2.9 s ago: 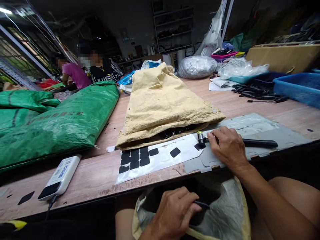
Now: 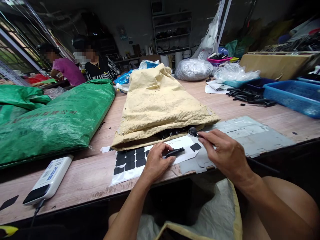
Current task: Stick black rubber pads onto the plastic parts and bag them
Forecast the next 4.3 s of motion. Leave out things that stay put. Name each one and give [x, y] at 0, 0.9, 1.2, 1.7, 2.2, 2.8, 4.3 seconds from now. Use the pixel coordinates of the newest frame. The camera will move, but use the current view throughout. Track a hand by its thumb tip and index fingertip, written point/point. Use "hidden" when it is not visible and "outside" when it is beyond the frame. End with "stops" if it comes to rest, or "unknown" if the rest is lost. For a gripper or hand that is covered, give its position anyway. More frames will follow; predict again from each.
small mallet with black handle and yellow tip: [227, 150] [236, 144] [236, 144] [236, 145] [236, 145] [236, 145] [203, 155]
long black plastic part: hidden hidden hidden hidden hidden [169, 139] [167, 153]
left hand: [172, 156]/[173, 152] [174, 153]/[174, 152] [174, 153]/[174, 153] [187, 210]/[187, 203] [170, 149]/[175, 146] [166, 142]/[169, 138] [171, 157]/[170, 152]
right hand: [202, 139]/[198, 134] [210, 137]/[208, 134] [210, 137]/[208, 134] [210, 137]/[209, 134] [210, 137]/[208, 134] [210, 137]/[209, 134] [181, 148]/[172, 142]

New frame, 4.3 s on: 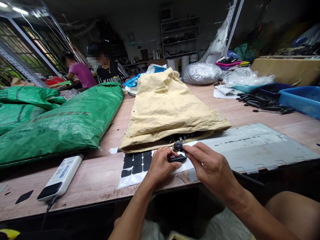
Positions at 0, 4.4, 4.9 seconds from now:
small mallet with black handle and yellow tip: [216, 164] [247, 155] [247, 155]

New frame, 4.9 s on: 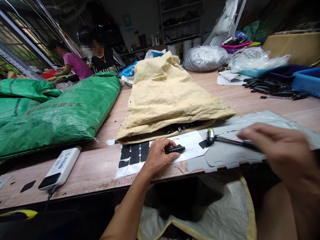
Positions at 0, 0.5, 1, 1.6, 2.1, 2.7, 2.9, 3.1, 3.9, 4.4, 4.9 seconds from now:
small mallet with black handle and yellow tip: [250, 144] [255, 145] [255, 145] [257, 145] [257, 145] [256, 145] [257, 146] [258, 145] [232, 174] [238, 171] [251, 143]
long black plastic part: [174, 149] [175, 150] [192, 204] hidden hidden hidden hidden hidden hidden hidden hidden
long black plastic part: hidden hidden hidden hidden hidden hidden [173, 142] [180, 151] stops
left hand: [178, 154]/[177, 148] [178, 153]/[178, 149] [195, 216]/[196, 209] [181, 143]/[180, 145] [162, 126]/[157, 128] [162, 125]/[160, 125] [176, 145]/[178, 139] [183, 155]/[185, 148] [181, 155]/[182, 153] [180, 155]/[183, 151] [179, 155]/[180, 149]

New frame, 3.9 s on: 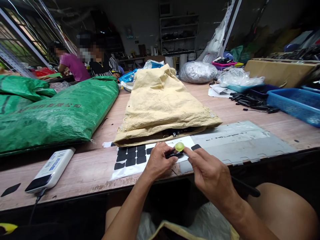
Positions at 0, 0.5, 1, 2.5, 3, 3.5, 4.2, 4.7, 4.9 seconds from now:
small mallet with black handle and yellow tip: [216, 170] [221, 168] [233, 148] [236, 148] [234, 148] [215, 161] [217, 162] [235, 148] [234, 148]
left hand: [175, 158]/[177, 156] [174, 158]/[177, 154] [173, 157]/[175, 152] [166, 132]/[163, 132] [172, 158]/[173, 154] [173, 160]/[172, 157] [172, 159]/[174, 155] [169, 160]/[171, 154] [168, 159]/[171, 154]
right hand: [196, 159]/[183, 146] [200, 156]/[189, 144] [211, 142]/[206, 138] [211, 143]/[207, 139] [211, 142]/[207, 139] [191, 154]/[180, 146] [196, 155]/[185, 147] [211, 141]/[206, 138] [210, 142]/[206, 138]

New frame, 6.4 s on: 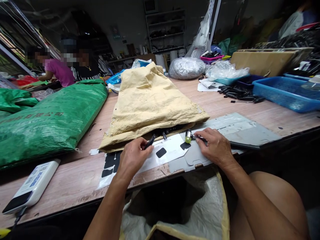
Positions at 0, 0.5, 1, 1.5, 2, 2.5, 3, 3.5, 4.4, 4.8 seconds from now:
small mallet with black handle and yellow tip: [222, 143] [222, 142] [210, 155] [192, 160] [211, 150] [219, 141] stops
long black plastic part: [149, 143] [161, 157] [160, 156] [155, 157] [160, 155] [161, 157] [173, 200] hidden hidden hidden
long black plastic part: [165, 135] [165, 135] [165, 135] [165, 135] [165, 135] [165, 135] [165, 135] [165, 135] [161, 152] [159, 155]
left hand: [153, 146]/[149, 147] [161, 161]/[160, 156] [159, 160]/[161, 156] [159, 160]/[160, 159] [158, 160]/[160, 156] [159, 161]/[160, 157] [171, 209]/[173, 201] [168, 166]/[172, 163] [163, 156]/[163, 152] [158, 160]/[158, 155]
right hand: [199, 138]/[196, 135] [199, 138]/[195, 135] [188, 144]/[181, 138] [172, 155]/[160, 151] [187, 141]/[181, 136] [197, 138]/[193, 136] stops

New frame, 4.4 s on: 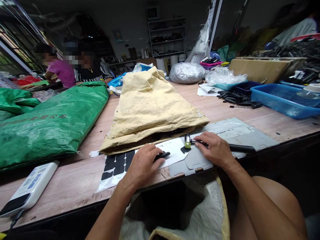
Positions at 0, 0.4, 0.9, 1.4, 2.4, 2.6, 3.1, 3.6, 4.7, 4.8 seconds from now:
small mallet with black handle and yellow tip: [219, 145] [219, 145] [194, 161] [194, 164] [214, 146] [215, 146] [215, 145] [215, 145] [205, 151] [197, 158]
long black plastic part: [161, 155] [159, 159] [159, 159] [159, 159] [162, 166] [180, 212] hidden hidden hidden hidden
long black plastic part: hidden hidden hidden hidden hidden hidden hidden [149, 139] [158, 159] [157, 160]
left hand: [163, 159]/[164, 156] [158, 163]/[158, 158] [158, 163]/[158, 159] [158, 163]/[158, 159] [162, 174]/[161, 169] [173, 217]/[175, 209] [161, 155]/[161, 160] [151, 142]/[149, 144] [156, 164]/[157, 158] [157, 163]/[157, 158]
right hand: [197, 142]/[195, 140] [199, 142]/[194, 139] [174, 153]/[165, 148] [175, 157]/[163, 151] [193, 142]/[189, 139] [193, 142]/[189, 139] [194, 142]/[189, 139] [194, 142]/[189, 139] [185, 143]/[178, 137] [177, 148]/[168, 143]

